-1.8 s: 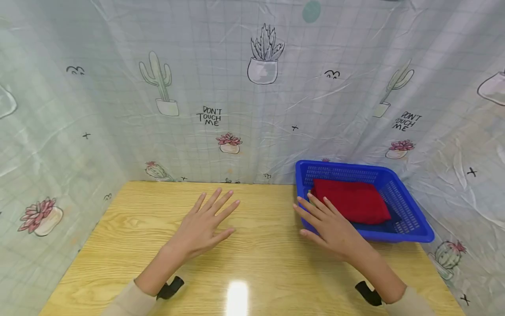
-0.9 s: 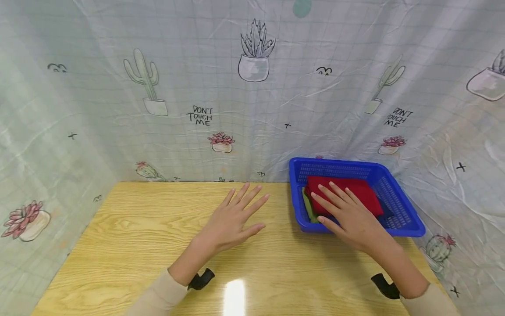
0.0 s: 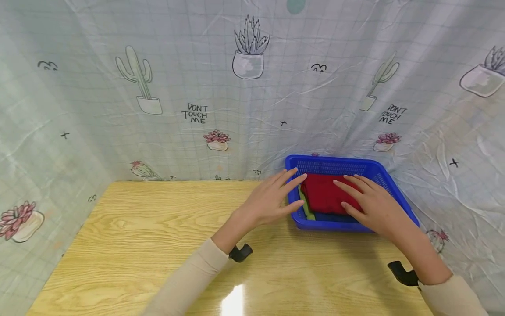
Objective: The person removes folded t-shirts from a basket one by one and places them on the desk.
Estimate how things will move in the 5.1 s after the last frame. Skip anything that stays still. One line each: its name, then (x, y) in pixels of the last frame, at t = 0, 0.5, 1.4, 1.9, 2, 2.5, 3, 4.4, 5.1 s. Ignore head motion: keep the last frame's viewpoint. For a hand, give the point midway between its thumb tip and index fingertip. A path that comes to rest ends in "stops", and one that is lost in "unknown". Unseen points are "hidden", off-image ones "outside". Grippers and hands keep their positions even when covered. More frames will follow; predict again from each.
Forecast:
red folded t-shirt: (336, 193) (336, 193) (336, 193) (340, 192) (340, 192) (341, 191) (344, 186) (335, 168) (319, 171)
left hand: (304, 190) (319, 178) (322, 171) (322, 181) (322, 182) (327, 183) (324, 173) (313, 159) (286, 166)
right hand: (337, 195) (348, 187) (355, 180) (351, 183) (351, 183) (353, 180) (350, 175) (347, 163) (329, 168)

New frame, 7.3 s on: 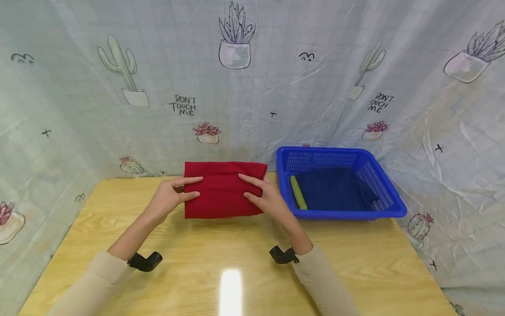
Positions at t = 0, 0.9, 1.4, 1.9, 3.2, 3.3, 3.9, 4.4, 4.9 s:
red folded t-shirt: (223, 189) (202, 194) (195, 191) stops
left hand: (199, 187) (179, 189) (171, 186) (176, 185) (178, 186) (177, 187) (217, 186) (240, 180) (267, 173)
right hand: (240, 185) (218, 185) (209, 183) (213, 182) (213, 182) (214, 181) (234, 183) (265, 184) (307, 174)

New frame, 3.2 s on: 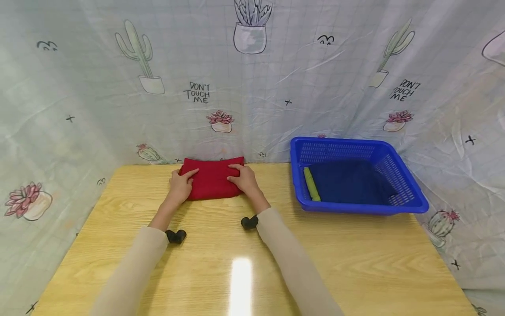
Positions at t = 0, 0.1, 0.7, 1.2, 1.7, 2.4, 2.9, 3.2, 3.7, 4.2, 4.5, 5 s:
left hand: (191, 175) (191, 175) (229, 175) (252, 170) (281, 164) (316, 154) (332, 154) (332, 163) (332, 172) (334, 174) (330, 174) (331, 169)
right hand: (226, 172) (227, 171) (246, 173) (277, 175) (322, 166) (363, 153) (366, 148) (365, 162) (362, 166) (358, 166) (357, 164) (363, 163)

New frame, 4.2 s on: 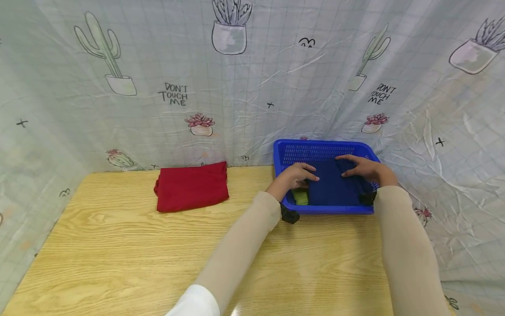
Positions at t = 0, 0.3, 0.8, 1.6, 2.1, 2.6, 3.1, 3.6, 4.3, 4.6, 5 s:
navy blue folded t-shirt: (333, 183) (333, 181) (336, 181) (338, 167) (330, 155) (278, 162) (255, 176) (242, 179) (186, 189) (152, 198) (105, 219)
left hand: (317, 176) (313, 176) (314, 172) (316, 159) (305, 142) (266, 138) (243, 158) (223, 165) (166, 178) (134, 186) (86, 209)
right hand: (339, 167) (338, 166) (344, 164) (348, 149) (343, 134) (289, 145) (269, 164) (261, 159) (207, 172) (174, 183) (128, 204)

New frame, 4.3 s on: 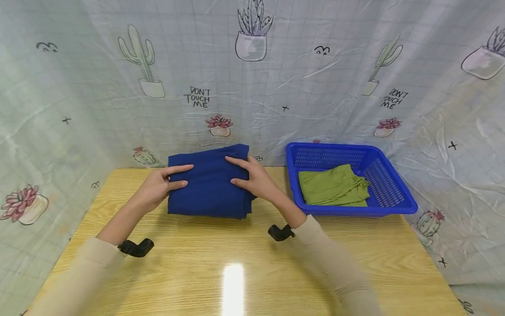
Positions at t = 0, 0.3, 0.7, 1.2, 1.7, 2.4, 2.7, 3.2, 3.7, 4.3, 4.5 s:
navy blue folded t-shirt: (210, 183) (180, 190) (137, 209) (125, 220) (130, 210) stops
left hand: (188, 174) (160, 181) (116, 200) (108, 213) (111, 202) (106, 204) (112, 196) (154, 184) (200, 181) (240, 181) (253, 181)
right hand: (226, 169) (197, 178) (155, 197) (149, 204) (153, 195) (153, 200) (163, 201) (200, 188) (244, 170) (287, 168) (302, 165)

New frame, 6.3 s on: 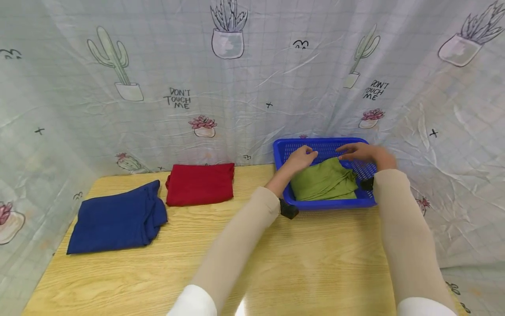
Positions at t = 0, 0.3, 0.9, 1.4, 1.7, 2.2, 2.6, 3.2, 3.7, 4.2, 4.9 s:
green folded t-shirt: (324, 181) (324, 181) (328, 180) (323, 177) (323, 177) (325, 179) (326, 178) (327, 161) (320, 153) (273, 146) (236, 155)
left hand: (313, 151) (309, 164) (313, 174) (310, 173) (310, 171) (315, 167) (313, 166) (309, 154) (294, 143) (251, 134) (211, 150)
right hand: (337, 155) (336, 167) (330, 167) (325, 170) (326, 171) (325, 171) (326, 172) (335, 152) (334, 138) (295, 132) (259, 142)

